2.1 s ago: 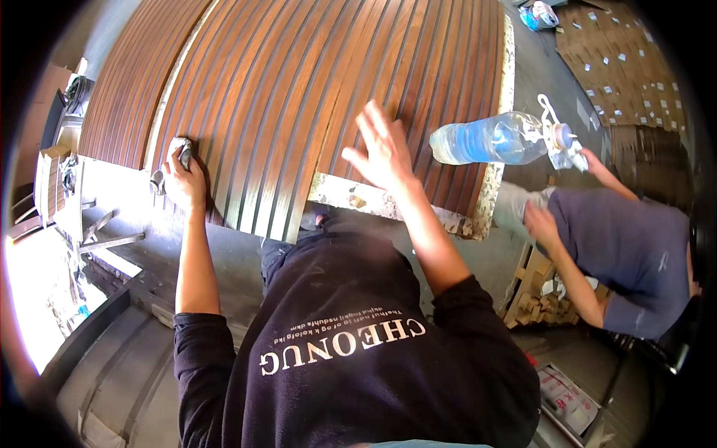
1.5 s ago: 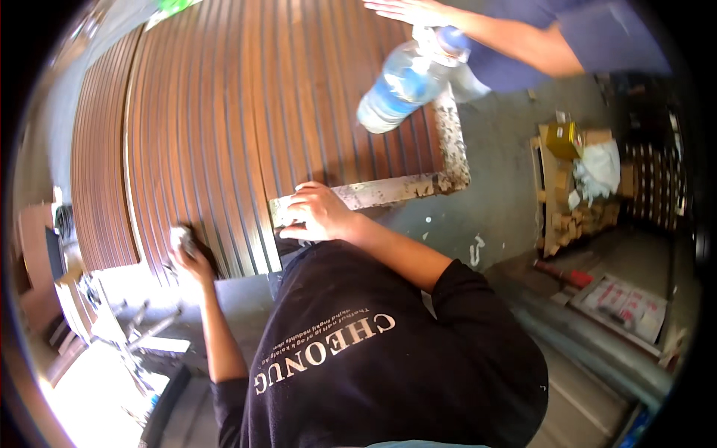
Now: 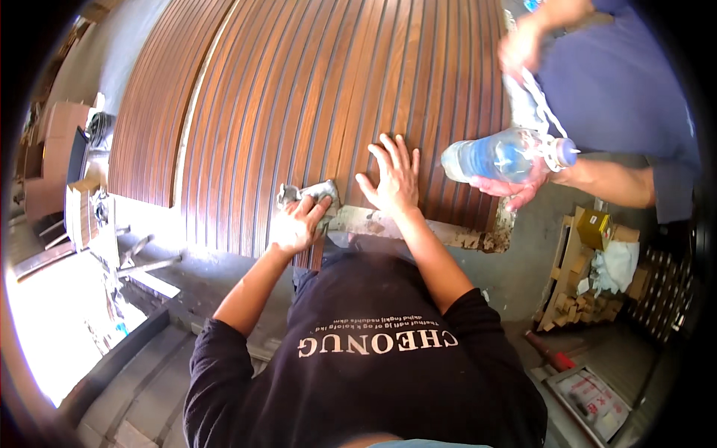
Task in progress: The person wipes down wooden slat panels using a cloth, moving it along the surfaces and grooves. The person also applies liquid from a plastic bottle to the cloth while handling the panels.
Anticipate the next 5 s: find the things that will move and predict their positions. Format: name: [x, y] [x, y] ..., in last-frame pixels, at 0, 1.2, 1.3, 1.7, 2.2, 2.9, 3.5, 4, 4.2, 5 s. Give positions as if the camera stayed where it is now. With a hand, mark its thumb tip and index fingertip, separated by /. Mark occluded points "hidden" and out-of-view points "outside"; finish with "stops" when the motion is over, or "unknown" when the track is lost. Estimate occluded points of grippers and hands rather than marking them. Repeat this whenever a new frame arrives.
gray wiping cloth: [315, 197] [185, 212] [162, 226] [214, 161] [210, 112] [252, 128] [239, 160] [221, 121] [234, 145] [274, 201]
left hand: [316, 223]/[324, 205] [192, 219]/[186, 210] [167, 224]/[158, 214] [215, 172]/[216, 158] [220, 112]/[220, 100] [255, 127]/[248, 117] [248, 178]/[255, 160] [212, 105]/[217, 99] [220, 116]/[213, 97] [293, 210]/[307, 176]
right hand: [361, 176]/[375, 147] [373, 166]/[383, 137] [376, 160]/[389, 131] [283, 178]/[286, 139] [305, 178]/[312, 152] [300, 174]/[301, 151] [304, 178]/[306, 156] [299, 180]/[304, 159] [296, 183]/[302, 162] [321, 180]/[335, 160]

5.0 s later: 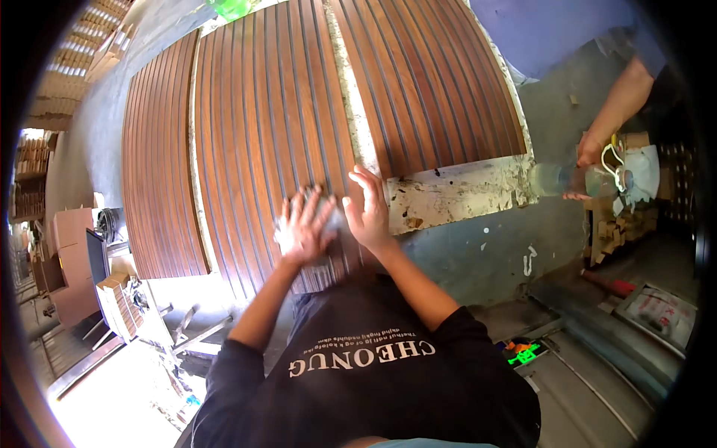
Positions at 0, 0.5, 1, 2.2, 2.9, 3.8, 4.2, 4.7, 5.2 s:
gray wiping cloth: [310, 233] [329, 221] [308, 61] [302, 3] [301, 15] [315, 255] [296, 213] [239, 195] [230, 203]
left hand: [331, 235]/[332, 199] [351, 229]/[353, 193] [334, 52]/[328, 31] [321, 32]/[305, 12] [298, 24]/[290, 19] [310, 273]/[307, 259] [302, 221]/[297, 207] [252, 207]/[240, 192] [239, 214]/[221, 200]
right hand: [348, 197]/[355, 174] [386, 184]/[392, 158] [383, 197]/[387, 174] [397, 223]/[397, 214] [394, 220]/[401, 226] [390, 212]/[396, 214] [384, 212]/[391, 213] [388, 211]/[395, 214] [388, 212]/[396, 217]

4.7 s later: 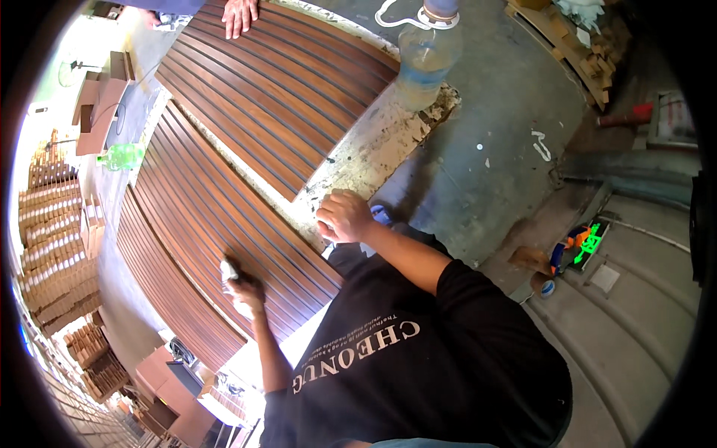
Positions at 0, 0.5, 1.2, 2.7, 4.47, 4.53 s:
gray wiping cloth: [231, 274] [230, 283] [232, 260] [205, 255] [303, 237] [267, 243]
left hand: [245, 277]/[232, 271] [241, 286]/[224, 285] [241, 269]/[229, 265] [221, 260]/[209, 260] [301, 244]/[295, 234] [277, 252]/[271, 245]
right hand: [323, 220]/[328, 219] [323, 220]/[330, 221] [324, 220]/[330, 220] [348, 214]/[352, 210] [338, 207]/[341, 202] [338, 207]/[341, 203]

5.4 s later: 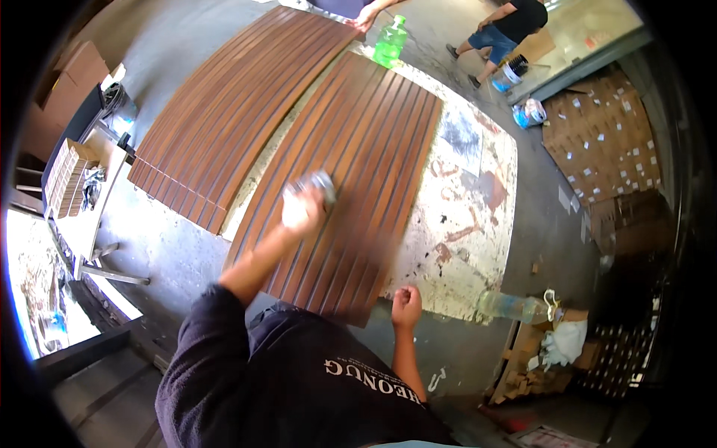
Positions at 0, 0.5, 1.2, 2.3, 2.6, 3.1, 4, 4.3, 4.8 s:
gray wiping cloth: [314, 190] [246, 230] [231, 253] [402, 340] [380, 349] [396, 331] [370, 355] [369, 352] [387, 360]
brown wooden slat panel: [347, 174] [347, 174] [342, 183] [327, 195] [331, 194] [350, 182] [346, 190] [347, 200] [330, 212]
left hand: [306, 197]/[302, 193] [248, 249]/[253, 231] [233, 270]/[237, 256] [271, 256]/[270, 244] [241, 256]/[233, 247] [258, 271]/[256, 269] [234, 268]/[229, 275] [233, 265]/[228, 274] [223, 274]/[225, 273]
right hand: [398, 291]/[402, 290] [376, 291]/[380, 290] [381, 301]/[374, 302] [415, 322]/[410, 316] [374, 330]/[377, 334] [387, 316]/[398, 319] [365, 336]/[365, 341] [364, 337]/[365, 343] [381, 349]/[379, 348]

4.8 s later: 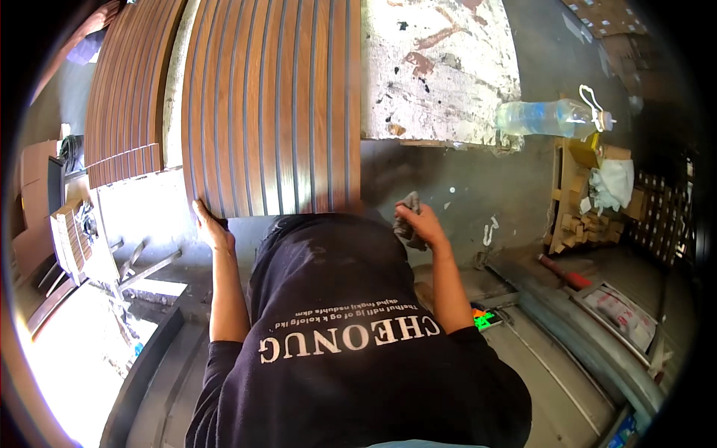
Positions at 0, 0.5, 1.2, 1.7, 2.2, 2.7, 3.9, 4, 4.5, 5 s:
gray wiping cloth: [409, 221] [439, 216] [436, 207] [442, 204] [443, 202] [390, 177] [291, 199] [286, 157] [280, 143] [262, 124]
brown wooden slat panel: [272, 78] [281, 100] [295, 98] [299, 91] [301, 89] [273, 45] stops
left hand: [194, 200]/[203, 197] [267, 199]/[276, 203] [336, 197]/[338, 203] [298, 200]/[302, 199] [279, 201]/[293, 200] [348, 228]/[332, 207] [303, 206]/[302, 195] [298, 169]/[297, 159] [295, 151]/[294, 140] [266, 135]/[263, 122]
right hand: [396, 209]/[396, 208] [428, 208]/[428, 204] [424, 202]/[424, 196] [429, 198]/[430, 192] [430, 195]/[431, 189] [424, 148]/[387, 142] [319, 115]/[318, 63] [317, 115]/[316, 64] unknown

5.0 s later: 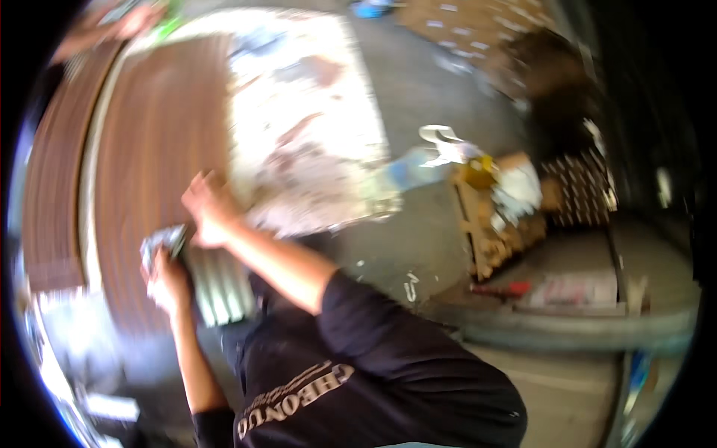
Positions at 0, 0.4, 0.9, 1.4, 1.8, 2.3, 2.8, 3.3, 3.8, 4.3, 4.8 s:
gray wiping cloth: [164, 246] [168, 273] [179, 284] [189, 274] [196, 285] [198, 283] [194, 271] [183, 285] [178, 287] [206, 312] [223, 320]
left hand: [168, 257]/[164, 244] [170, 287]/[162, 273] [187, 293]/[176, 292] [199, 279]/[189, 281] [205, 289]/[196, 290] [211, 285]/[198, 284] [207, 277]/[196, 277] [194, 291]/[186, 291] [181, 294]/[174, 283] [207, 301]/[202, 286] [227, 297]/[218, 285]
right hand: [199, 243]/[192, 192] [203, 251]/[191, 194] [213, 245]/[198, 191] [212, 245]/[195, 190] [214, 246]/[195, 190] stops

